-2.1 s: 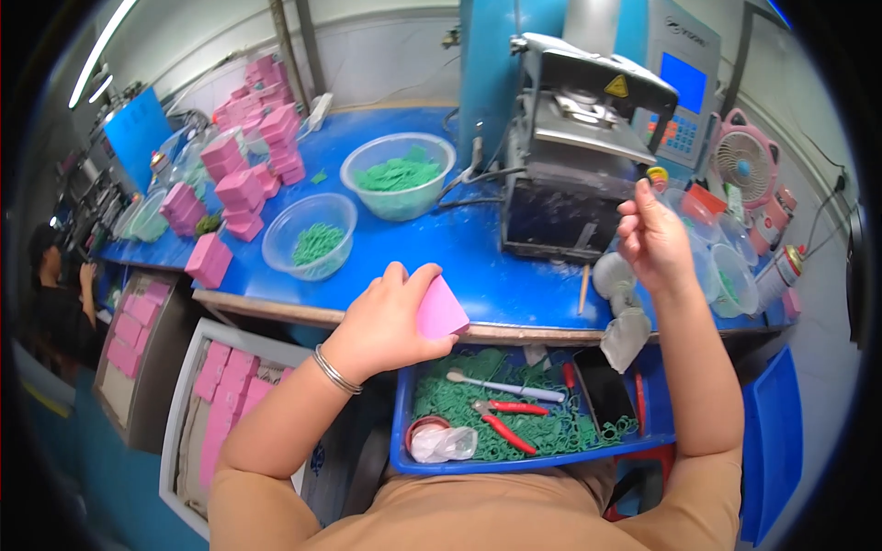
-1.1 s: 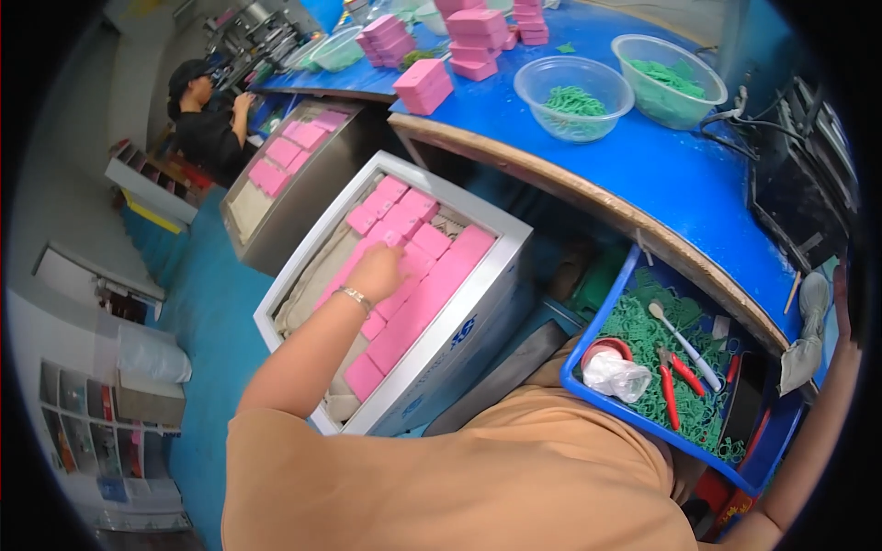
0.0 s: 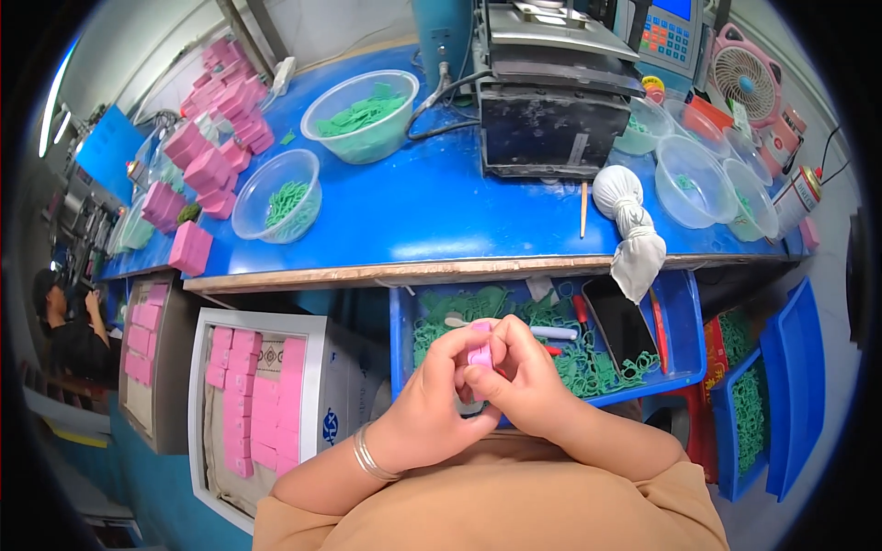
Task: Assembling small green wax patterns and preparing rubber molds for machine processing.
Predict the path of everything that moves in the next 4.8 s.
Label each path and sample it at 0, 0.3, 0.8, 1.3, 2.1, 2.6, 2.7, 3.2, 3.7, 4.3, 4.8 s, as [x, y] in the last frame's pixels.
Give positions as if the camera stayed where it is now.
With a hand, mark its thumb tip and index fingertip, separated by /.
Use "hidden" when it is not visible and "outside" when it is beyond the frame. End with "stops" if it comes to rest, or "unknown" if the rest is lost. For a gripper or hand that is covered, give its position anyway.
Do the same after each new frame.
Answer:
pink rubber mold: [480, 350] [482, 349] [474, 358] [468, 364] [484, 353] [479, 354] [478, 353] [477, 354] [483, 345] [506, 424] [504, 428]
small green wax ring pattern: hidden [473, 353] hidden hidden hidden hidden hidden [469, 359] [469, 349] [441, 350] [460, 373]
left hand: [497, 400]/[481, 338] [469, 393]/[458, 314] [480, 401]/[476, 323] [467, 390]/[449, 365] [495, 389]/[472, 345] [478, 379]/[456, 308] [473, 374]/[455, 312] [458, 362]/[443, 317] [448, 359]/[449, 347] [447, 365]/[450, 354] [465, 376]/[462, 366]
right hand: [463, 376]/[492, 364] [503, 340]/[478, 332] [492, 346]/[504, 334] [480, 377]/[477, 346] [466, 375]/[492, 363] [494, 354]/[485, 344] [490, 356]/[489, 349] [515, 328]/[518, 328] [517, 333]/[518, 329] [468, 379]/[470, 378] [471, 378]/[470, 387]

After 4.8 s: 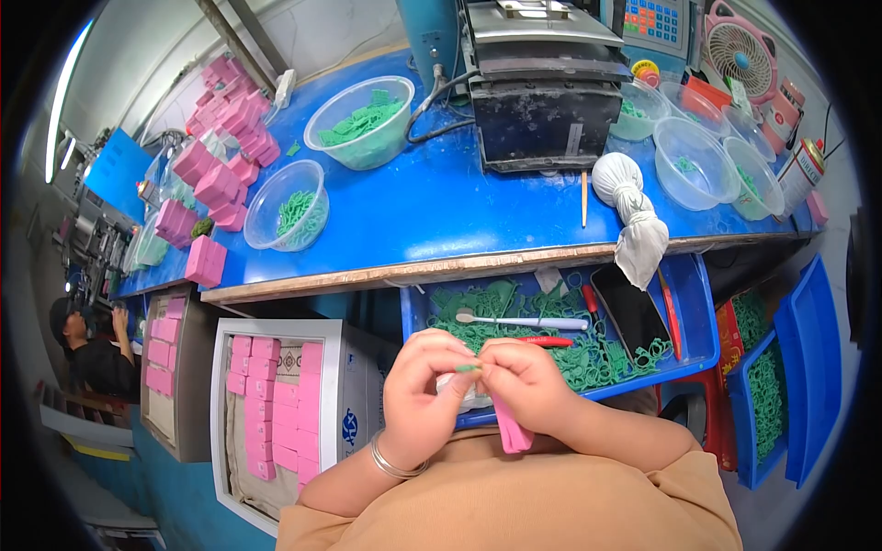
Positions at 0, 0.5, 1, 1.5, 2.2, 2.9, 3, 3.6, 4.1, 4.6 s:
pink rubber mold: [511, 420] [519, 403] [518, 396] [481, 377] [492, 357] [436, 341] [426, 331] [436, 335] [358, 303] [432, 221]
pink rubber mold: hidden hidden hidden hidden hidden hidden hidden hidden [570, 88] [461, 223]
clear acrylic plate: [550, 67] [550, 67] [550, 67] [550, 67] [550, 67] [548, 70] [545, 72] [547, 74] [572, 157] [507, 335]
left hand: [471, 371]/[467, 361] [460, 363]/[451, 360] [285, 230]/[270, 216] [472, 389]/[466, 366] [483, 384]/[487, 341] [403, 358]/[462, 300] [385, 319]/[452, 306] [419, 323]/[447, 320] [377, 325]/[356, 274] [462, 252]/[429, 193]
right hand: [477, 373]/[478, 382] [497, 325]/[494, 373] [508, 319]/[502, 364] [513, 351]/[495, 356] [487, 377]/[502, 356] [592, 53]/[558, 68] [589, 55]/[552, 70] [593, 60]/[552, 77] [648, 223]/[585, 200] [564, 389]/[513, 339]

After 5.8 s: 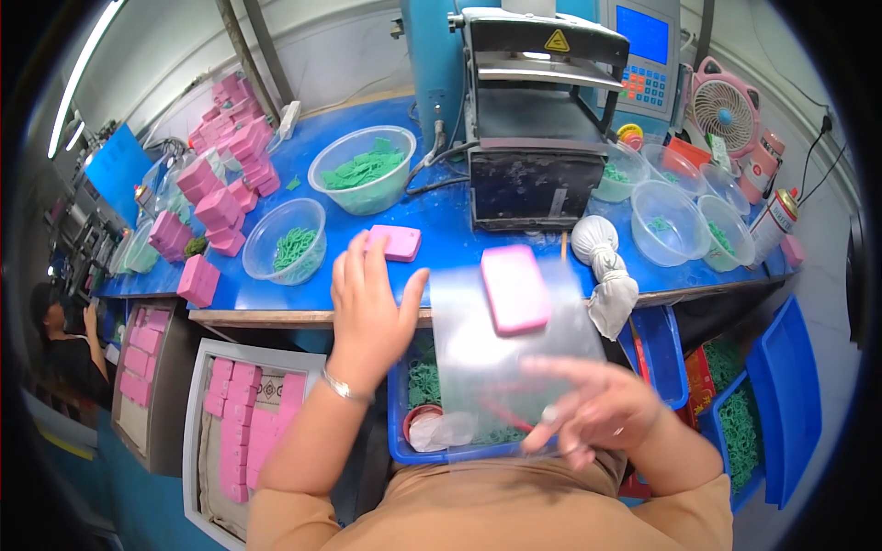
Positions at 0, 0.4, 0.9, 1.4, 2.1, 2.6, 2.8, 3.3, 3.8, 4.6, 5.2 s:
pink rubber mold: [514, 289] [561, 134] [530, 92] hidden hidden hidden hidden hidden hidden hidden hidden
pink rubber mold: [394, 242] [450, 289] [449, 289] [448, 288] [443, 288] [458, 350] [331, 378] [272, 380] stops
pink rubber mold: [265, 424] [265, 424] [265, 424] [265, 424] [265, 424] [265, 424] [265, 424] [265, 421] [265, 419] [478, 398] [466, 393]
clear acrylic plate: [517, 351] [572, 201] [539, 128] [535, 133] [528, 136] [532, 142] [531, 136] [542, 141] [541, 134] stops
left hand: [427, 281]/[383, 240] [446, 314]/[440, 276] [460, 317]/[439, 276] [456, 313]/[438, 274] [449, 314]/[432, 275] [462, 376]/[458, 340] [357, 395]/[334, 371] [279, 388]/[274, 383] [271, 419]/[256, 409] [403, 378]/[472, 355] [461, 409]/[451, 364]
right hand: [586, 410]/[528, 369] [656, 231]/[576, 199] [598, 143]/[572, 161] [590, 136]/[569, 163] [578, 130]/[560, 166] [588, 119]/[603, 164] [594, 124]/[603, 162] [610, 124]/[615, 159] [596, 184]/[595, 227] [476, 399]/[482, 404] [489, 387]/[499, 369]

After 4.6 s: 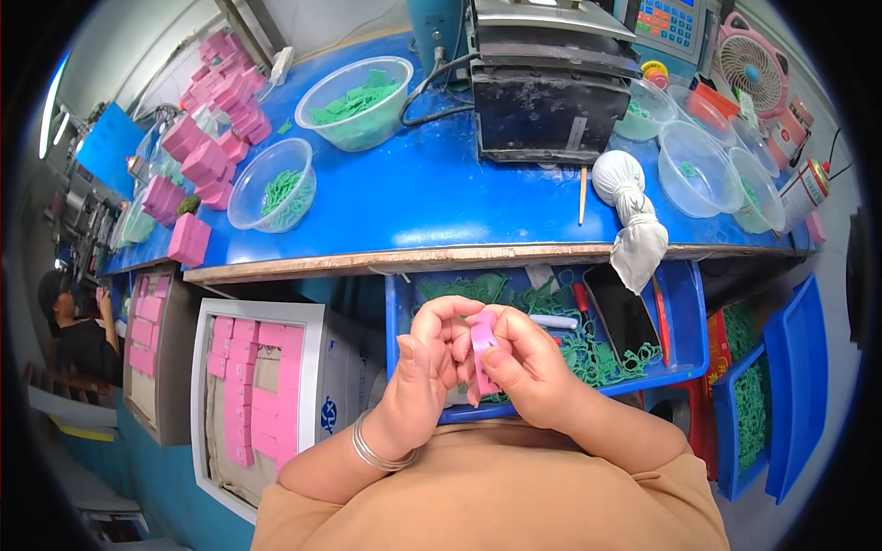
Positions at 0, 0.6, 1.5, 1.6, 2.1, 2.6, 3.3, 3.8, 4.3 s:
pink rubber mold: [482, 354] [468, 350] [460, 339] [466, 337] [486, 349] [489, 413] [502, 395] [481, 339] [480, 389]
small green wax ring pattern: hidden hidden [449, 339] [451, 334] [419, 326] [450, 341] [429, 345] hidden hidden
left hand: [389, 333]/[476, 303] [463, 365]/[452, 313] [437, 353]/[421, 306] [430, 346]/[423, 329] [420, 346]/[417, 338] [457, 357]/[453, 350] [420, 335]/[422, 338] [471, 367]/[448, 313] [473, 402]/[478, 376]
right hand: [480, 355]/[487, 360] [494, 342]/[507, 320] [500, 321]/[505, 310] [498, 325]/[504, 312] [493, 329]/[490, 302] [467, 369]/[466, 371] [488, 318]/[483, 364] [517, 303]/[456, 324] [472, 418]/[501, 390]

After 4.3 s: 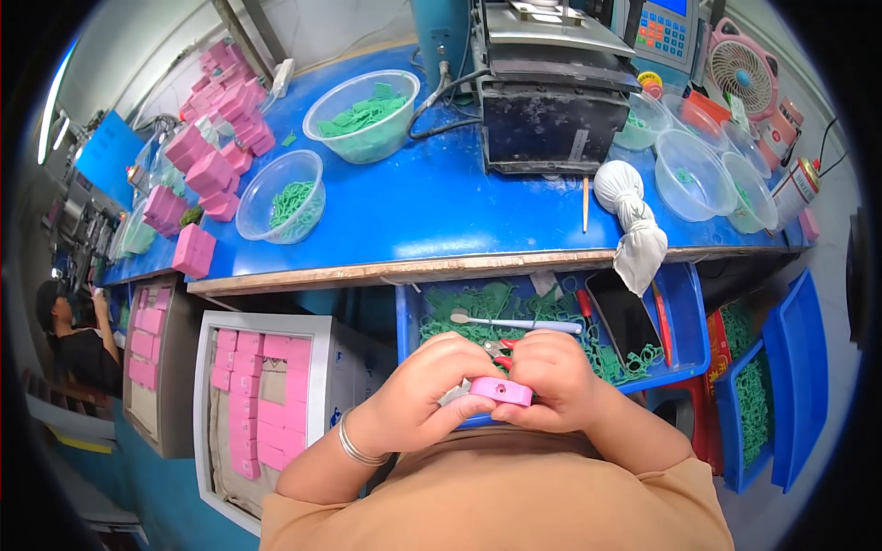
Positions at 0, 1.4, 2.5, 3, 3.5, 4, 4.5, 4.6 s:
pink rubber mold: hidden hidden hidden hidden [571, 229] [421, 204] [400, 201] [400, 201]
pink rubber mold: [502, 393] [433, 324] [424, 323] [445, 333] [463, 322] [397, 203] [529, 369] [529, 372]
clear acrylic plate: [560, 70] [556, 72] [564, 77] [563, 76] [557, 277] [513, 340] [527, 365] [529, 369]
left hand: [493, 406]/[497, 381] [400, 327]/[465, 303] [395, 324]/[456, 299] [482, 367]/[429, 289] [513, 374]/[428, 238] [461, 246]/[388, 166] [522, 401]/[534, 391] [520, 406]/[533, 404]
right hand: [490, 422]/[517, 394] [607, 68]/[569, 74] [619, 76]/[580, 81] [619, 73]/[579, 80] [621, 356]/[570, 295] [561, 407]/[519, 354] [539, 427]/[512, 395] [539, 428]/[511, 391]

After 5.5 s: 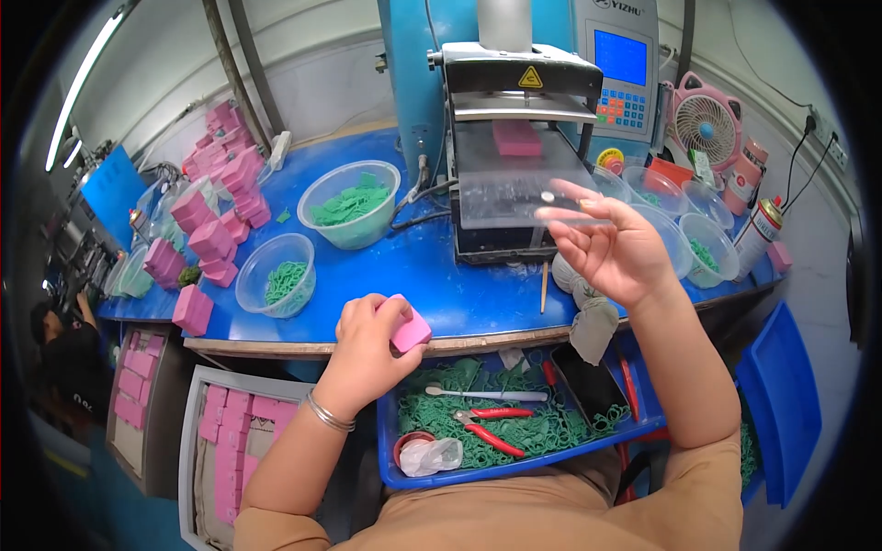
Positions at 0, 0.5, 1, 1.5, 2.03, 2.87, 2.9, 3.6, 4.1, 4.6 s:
pink rubber mold: [405, 325] [218, 374] [259, 433] [266, 429] stops
pink rubber mold: hidden hidden hidden [258, 471] [304, 438] [458, 415] [460, 417] [458, 438] [467, 416] [456, 415]
clear acrylic plate: [526, 186] [519, 171] stops
left hand: [412, 349]/[402, 311] [239, 396]/[193, 353] [274, 444]/[254, 430] [269, 472]/[249, 458] [299, 433]/[291, 419] [459, 450]/[450, 391] [459, 455]/[455, 394] [468, 457]/[439, 435] [466, 450]/[448, 374] [455, 433]/[430, 369]
right hand: [585, 198]/[550, 189] [584, 168]/[565, 189] [596, 173]/[583, 189] [588, 169]/[571, 192] [494, 383]/[496, 371] [461, 418]/[467, 414] [459, 420]/[469, 413] [461, 455]/[465, 429] [468, 415]/[475, 423] [469, 423]/[467, 405]

